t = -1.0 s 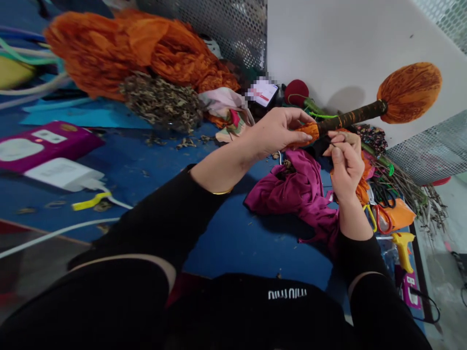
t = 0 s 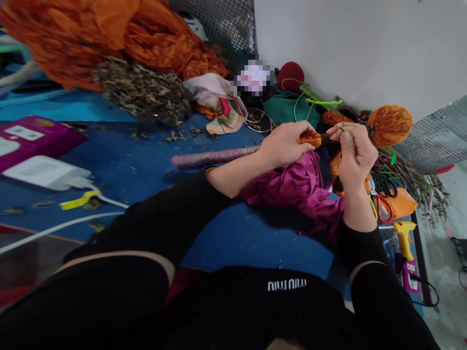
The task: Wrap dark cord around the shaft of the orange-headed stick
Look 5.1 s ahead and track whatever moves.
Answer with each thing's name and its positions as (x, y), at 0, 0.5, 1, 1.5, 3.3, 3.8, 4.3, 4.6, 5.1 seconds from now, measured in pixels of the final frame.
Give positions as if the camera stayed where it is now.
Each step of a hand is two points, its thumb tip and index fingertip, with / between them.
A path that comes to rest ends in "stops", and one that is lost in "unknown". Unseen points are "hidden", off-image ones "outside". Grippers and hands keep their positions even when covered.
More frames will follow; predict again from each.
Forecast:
long wrapped stick with orange head: (311, 141) (310, 147) (311, 147) (310, 148) (312, 151) (305, 149) (314, 136) (318, 128) (319, 132)
thin dark cord: (330, 135) (329, 136) (331, 135) (330, 136) (355, 144) (363, 150) (338, 143) (325, 137) (329, 137)
left hand: (311, 147)/(313, 138) (315, 151)/(315, 145) (313, 151)/(316, 143) (305, 154)/(317, 140) (310, 158)/(318, 150) (304, 154)/(309, 149) (309, 144)/(310, 134) (309, 138)/(312, 126) (314, 141)/(315, 124)
right hand: (345, 133)/(331, 142) (340, 127)/(325, 137) (342, 124)/(332, 130) (333, 123)/(324, 135) (383, 125)/(375, 143) (413, 137)/(415, 144) (339, 136)/(341, 138) (312, 141)/(310, 150) (342, 131)/(333, 151)

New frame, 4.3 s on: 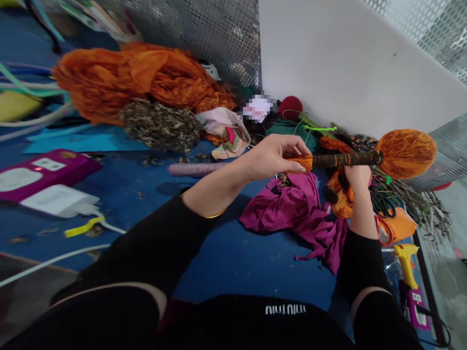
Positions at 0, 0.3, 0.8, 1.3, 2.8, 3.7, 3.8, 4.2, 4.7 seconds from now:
long wrapped stick with orange head: (309, 162) (313, 156) (315, 158) (310, 161) (306, 173) (304, 174) (304, 172) (298, 164) (315, 160)
thin dark cord: (334, 163) (320, 162) (323, 164) (322, 166) (325, 162) (324, 165) (327, 164) (356, 163) (337, 159)
left hand: (305, 170)/(306, 160) (305, 165)/(308, 154) (310, 166)/(311, 151) (310, 168)/(312, 159) (303, 177)/(314, 164) (306, 177)/(314, 171) (302, 174)/(313, 168) (297, 168)/(305, 162) (303, 168)/(309, 158)
right hand: (335, 157)/(337, 158) (308, 167)/(307, 173) (334, 159)/(328, 176) (326, 165)/(317, 179) (327, 153)/(318, 161) (324, 153)/(317, 162) (337, 150)/(331, 163) (403, 154)/(405, 167) (356, 155)/(355, 158)

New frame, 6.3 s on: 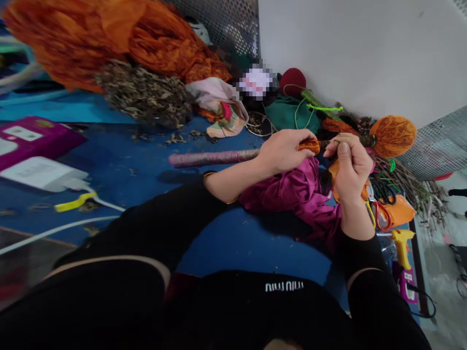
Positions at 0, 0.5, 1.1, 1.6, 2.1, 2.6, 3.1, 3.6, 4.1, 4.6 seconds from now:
long wrapped stick with orange head: (310, 147) (309, 151) (308, 155) (308, 160) (308, 161) (301, 150) (316, 142) (314, 132) (318, 142) (315, 141)
thin dark cord: (328, 143) (328, 144) (326, 143) (331, 145) (328, 150) (362, 147) (338, 145) (324, 138) (328, 150) (333, 150)
left hand: (310, 153)/(315, 143) (309, 156)/(315, 148) (305, 158)/(313, 151) (310, 162)/(321, 156) (307, 165)/(319, 158) (301, 154)/(310, 147) (308, 148)/(316, 137) (308, 141)/(317, 127) (315, 148)/(319, 138) (313, 147)/(319, 136)
right hand: (340, 144)/(325, 150) (344, 138)/(329, 137) (336, 135)/(320, 134) (330, 133)/(320, 141) (332, 130)/(325, 142) (407, 140)/(407, 154) (344, 140)/(346, 150) (331, 145)/(323, 156) (341, 143)/(332, 163) (350, 142)/(337, 158)

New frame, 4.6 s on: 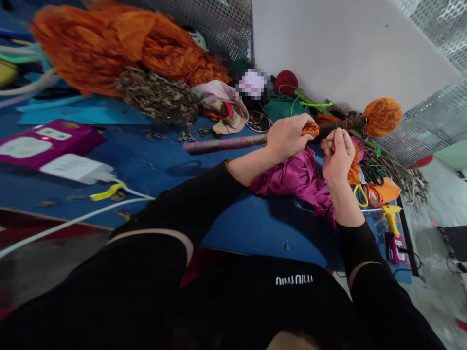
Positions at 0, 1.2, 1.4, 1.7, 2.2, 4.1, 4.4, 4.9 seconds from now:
long wrapped stick with orange head: (309, 131) (310, 156) (310, 156) (310, 157) (310, 158) (313, 141) (319, 136) (317, 139)
thin dark cord: (326, 134) (335, 152) (334, 152) (334, 152) (333, 152) hidden (328, 142) (330, 146)
left hand: (308, 137)/(313, 127) (315, 160)/(320, 153) (313, 161)/(318, 155) (312, 162)/(317, 152) (311, 163)/(314, 154) (305, 147)/(316, 138) (317, 144)/(325, 132) (319, 146)/(325, 134)
right hand: (339, 125)/(330, 141) (349, 132)/(333, 143) (345, 133)/(331, 142) (341, 131)/(333, 141) (340, 129)/(330, 141) unknown

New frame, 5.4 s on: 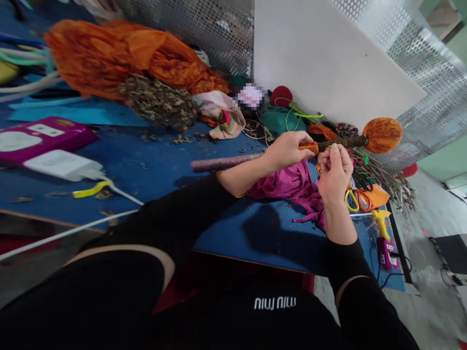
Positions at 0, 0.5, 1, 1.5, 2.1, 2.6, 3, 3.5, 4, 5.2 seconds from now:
long wrapped stick with orange head: (309, 149) (308, 154) (308, 159) (309, 161) (306, 161) (298, 150) (309, 153) (304, 142) (303, 151) (298, 164)
thin dark cord: (325, 148) (325, 151) (324, 149) (327, 151) (328, 152) (347, 158) (334, 154) (313, 148) (314, 152) (320, 154)
left hand: (312, 153)/(314, 146) (313, 159)/(314, 153) (311, 162)/(315, 156) (310, 165)/(314, 154) (307, 164)/(316, 155) (296, 154)/(305, 148) (305, 158)/(312, 151) (302, 148)/(306, 139) (301, 156)/(307, 146) (302, 169)/(306, 162)
right hand: (333, 143)/(325, 158) (336, 147)/(324, 157) (334, 141)/(322, 146) (331, 139)/(322, 148) (343, 138)/(332, 149) (378, 156)/(383, 166) unknown

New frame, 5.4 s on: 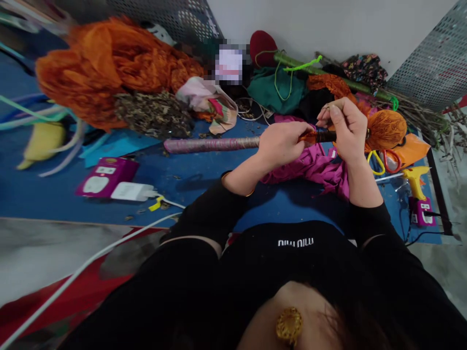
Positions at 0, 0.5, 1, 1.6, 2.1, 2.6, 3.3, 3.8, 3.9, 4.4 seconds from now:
long wrapped stick with orange head: (304, 138) (304, 140) (304, 140) (295, 126) (303, 126) (299, 106) (305, 118) (302, 128) (302, 129) (304, 136)
thin dark cord: (321, 124) (321, 124) (322, 124) (354, 117) (339, 127) (311, 112) (317, 119) stops
left hand: (305, 141)/(312, 131) (303, 142)/(309, 133) (306, 145)/(312, 131) (295, 131)/(302, 120) (299, 132)/(305, 125) (297, 114)/(301, 103) (304, 124)/(309, 113) (307, 132)/(311, 122) (308, 133)/(312, 124) (307, 139)/(315, 130)
right hand: (333, 103)/(326, 118) (331, 102)/(321, 118) (321, 108)/(315, 122) (391, 115)/(394, 120) (362, 118)/(358, 123) (307, 121)/(308, 135) (323, 119)/(317, 138) (335, 108)/(324, 122) (334, 107)/(323, 119) (329, 103)/(318, 115)

